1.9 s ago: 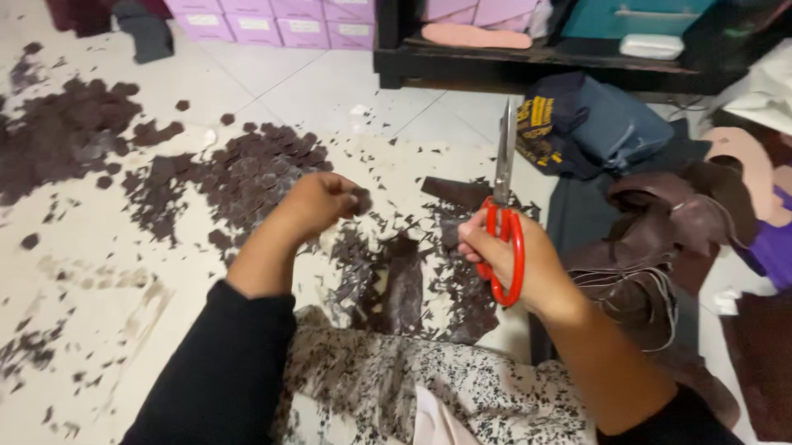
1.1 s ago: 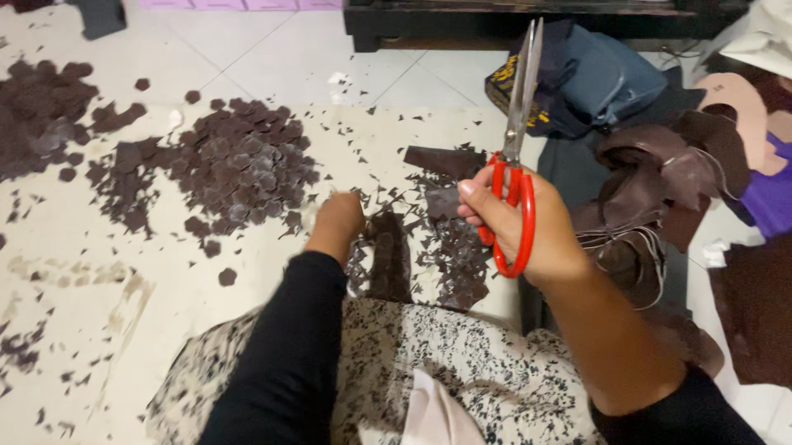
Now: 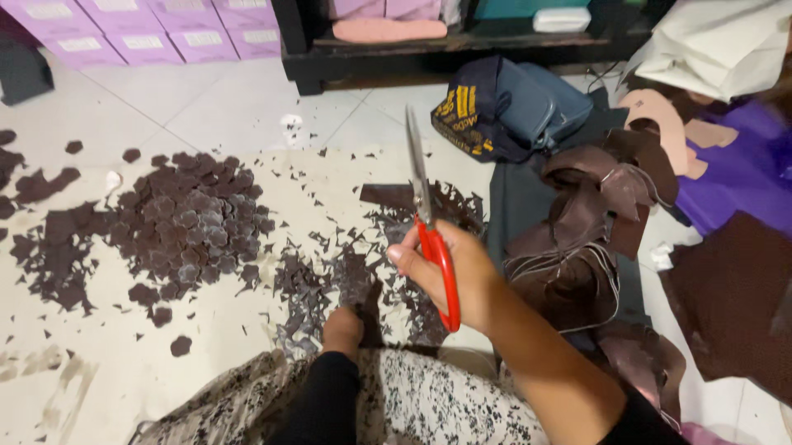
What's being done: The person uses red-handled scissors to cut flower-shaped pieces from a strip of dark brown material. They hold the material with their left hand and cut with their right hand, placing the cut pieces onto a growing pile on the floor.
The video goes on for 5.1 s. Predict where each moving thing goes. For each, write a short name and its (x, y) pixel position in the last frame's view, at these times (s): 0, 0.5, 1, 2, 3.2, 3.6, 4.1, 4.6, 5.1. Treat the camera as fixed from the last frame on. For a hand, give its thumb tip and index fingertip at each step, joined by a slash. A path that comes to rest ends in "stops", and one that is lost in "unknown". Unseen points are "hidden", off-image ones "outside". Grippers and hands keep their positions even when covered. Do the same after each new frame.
red-handled scissors: (428, 229) (441, 215) (435, 200) (382, 262) (383, 262) (390, 249) (386, 261) stops
dark brown strip with flower outlines: (360, 294) (416, 236) hidden hidden hidden hidden hidden hidden hidden
left hand: (361, 309)/(359, 307) (374, 215)/(381, 201) (374, 241)/(381, 219) (329, 212)/(329, 230) (326, 209)/(334, 210) (323, 204)/(332, 211) (321, 209)/(332, 215) (315, 207)/(326, 214) (320, 201)/(329, 212)
right hand: (394, 253)/(406, 265) (408, 230)/(419, 237) (390, 229)/(397, 224) (361, 300)/(372, 290) (365, 286)/(374, 289) (384, 265)/(379, 277) (375, 276)/(379, 289) (368, 278)/(376, 294) (373, 269)/(390, 294)

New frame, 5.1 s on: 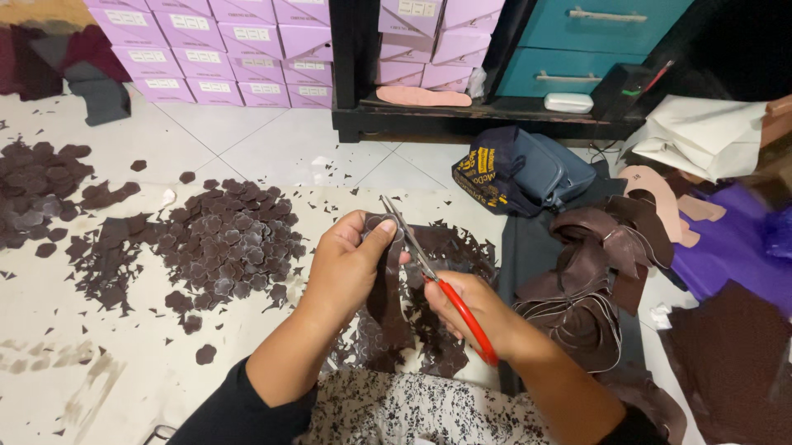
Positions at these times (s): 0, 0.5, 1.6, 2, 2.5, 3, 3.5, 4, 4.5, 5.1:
red-handled scissors: (434, 278) (426, 257) (404, 265) (409, 266) (410, 268) (410, 269) (415, 276) (425, 281) stops
dark brown strip with flower outlines: (387, 282) (377, 265) (304, 246) (320, 265) (302, 250) (295, 229) (315, 219) (315, 209) (320, 211) (322, 211)
left hand: (390, 225)/(394, 235) (387, 200)/(381, 198) (366, 205)/(359, 214) (379, 217)/(373, 228) (370, 213)/(366, 213) (359, 208)/(365, 211) (363, 218)/(367, 213) (369, 225)/(371, 215) (380, 228)/(381, 220) (375, 226)/(385, 226)
right hand: (428, 285)/(436, 311) (408, 265)/(434, 285) (395, 268)/(395, 299) (401, 266)/(392, 299) (402, 269)/(405, 305) (399, 274)/(404, 305) (403, 283)/(405, 302) (416, 289)/(420, 308) (420, 294)/(421, 309) (417, 291)/(423, 315)

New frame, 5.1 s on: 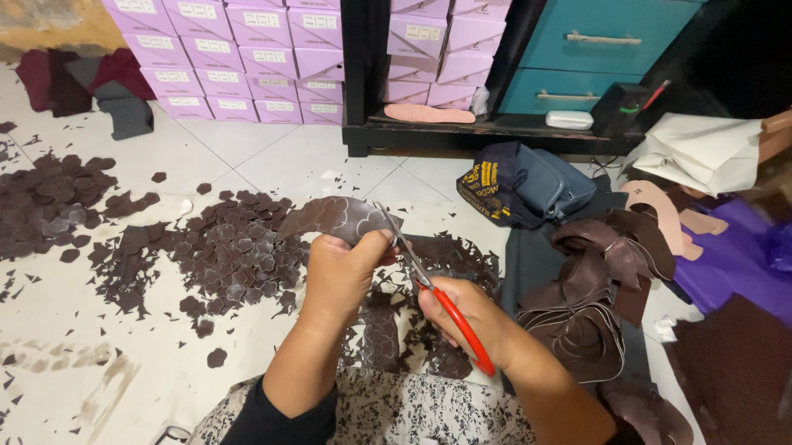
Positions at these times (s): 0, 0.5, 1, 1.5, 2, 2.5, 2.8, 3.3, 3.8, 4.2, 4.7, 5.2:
dark brown strip with flower outlines: (334, 216) (331, 216) (347, 247) (326, 237) (327, 224) (344, 206) (338, 195) (355, 201) (368, 195) (376, 199) stops
left hand: (383, 231)/(392, 231) (390, 229)/(388, 222) (394, 230)/(400, 241) (378, 227)/(379, 233) (383, 231)/(378, 231) (373, 223)/(373, 218) (379, 222)/(377, 217) (384, 227)/(381, 220) (374, 224)/(374, 199) (382, 230)/(382, 201) (375, 223)/(378, 192) (384, 228)/(378, 219)
right hand: (422, 293)/(428, 318) (424, 292)/(421, 306) (415, 282)/(399, 293) (413, 288)/(420, 314) (418, 285)/(421, 311) (410, 289)/(414, 316) (411, 288)/(412, 311) (419, 282)/(422, 316) (412, 293)/(416, 315) (414, 291)/(417, 317) (414, 295)/(426, 319) (420, 295)/(424, 311)

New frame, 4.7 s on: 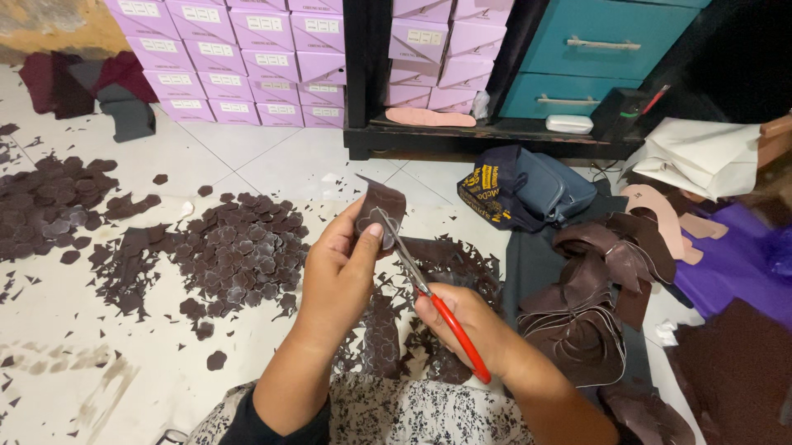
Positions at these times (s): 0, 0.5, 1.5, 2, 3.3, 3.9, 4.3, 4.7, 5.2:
dark brown strip with flower outlines: (382, 206) (383, 206) (368, 206) (370, 195) (400, 198) (397, 196) (404, 201) (400, 202) (394, 198)
left hand: (378, 226)/(381, 194) (386, 231)/(380, 222) (403, 235)/(385, 207) (391, 225)/(381, 203) (398, 231)/(402, 231) (386, 229)/(392, 238) (392, 232)/(398, 238) (388, 233)/(396, 243) (382, 229)/(392, 238)
right hand: (416, 298)/(428, 323) (423, 298)/(426, 314) (430, 290)/(438, 317) (420, 292)/(426, 317) (423, 285)/(425, 305) (421, 293)/(426, 317) (419, 296)/(417, 312) (421, 302)/(418, 317) (424, 298)/(426, 321)

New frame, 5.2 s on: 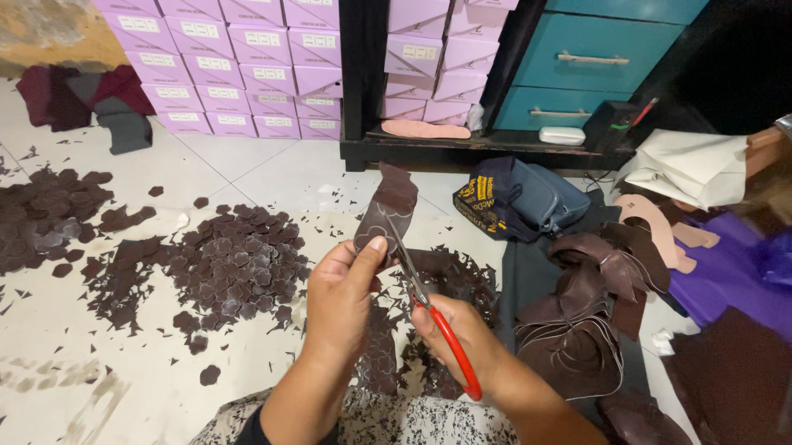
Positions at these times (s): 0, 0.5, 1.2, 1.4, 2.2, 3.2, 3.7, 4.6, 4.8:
red-handled scissors: (428, 305) (422, 314) (353, 296) (369, 296) (429, 298) (435, 300) stops
dark brown strip with flower outlines: (389, 210) (395, 221) hidden hidden (400, 223) (402, 219) (401, 219) (402, 224) (398, 229)
right hand: (419, 311)/(422, 335) (400, 314)/(412, 323) (343, 314)/(349, 305) (331, 309)/(336, 304) (421, 309)/(411, 318) (422, 302)/(427, 327) (419, 306)/(423, 319) (424, 308)/(436, 329) (426, 311)/(439, 334)

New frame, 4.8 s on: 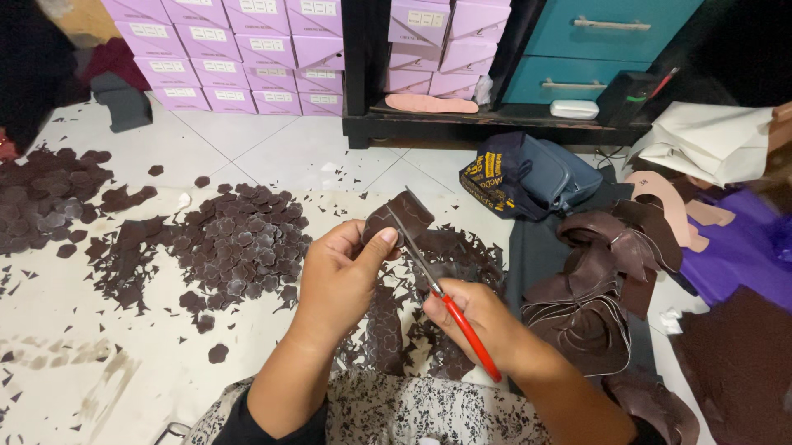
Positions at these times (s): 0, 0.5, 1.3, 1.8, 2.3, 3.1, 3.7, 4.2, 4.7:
dark brown strip with flower outlines: (400, 219) (411, 219) (425, 228) (419, 224) (421, 197) (418, 220) (412, 212) (409, 215) (434, 248)
left hand: (390, 233)/(396, 244) (398, 238)/(396, 234) (408, 249)/(402, 245) (405, 251)/(401, 243) (405, 241)/(399, 230) (407, 240)/(402, 236) (400, 236)/(396, 234) (397, 234)/(392, 230) (393, 236)/(388, 224)

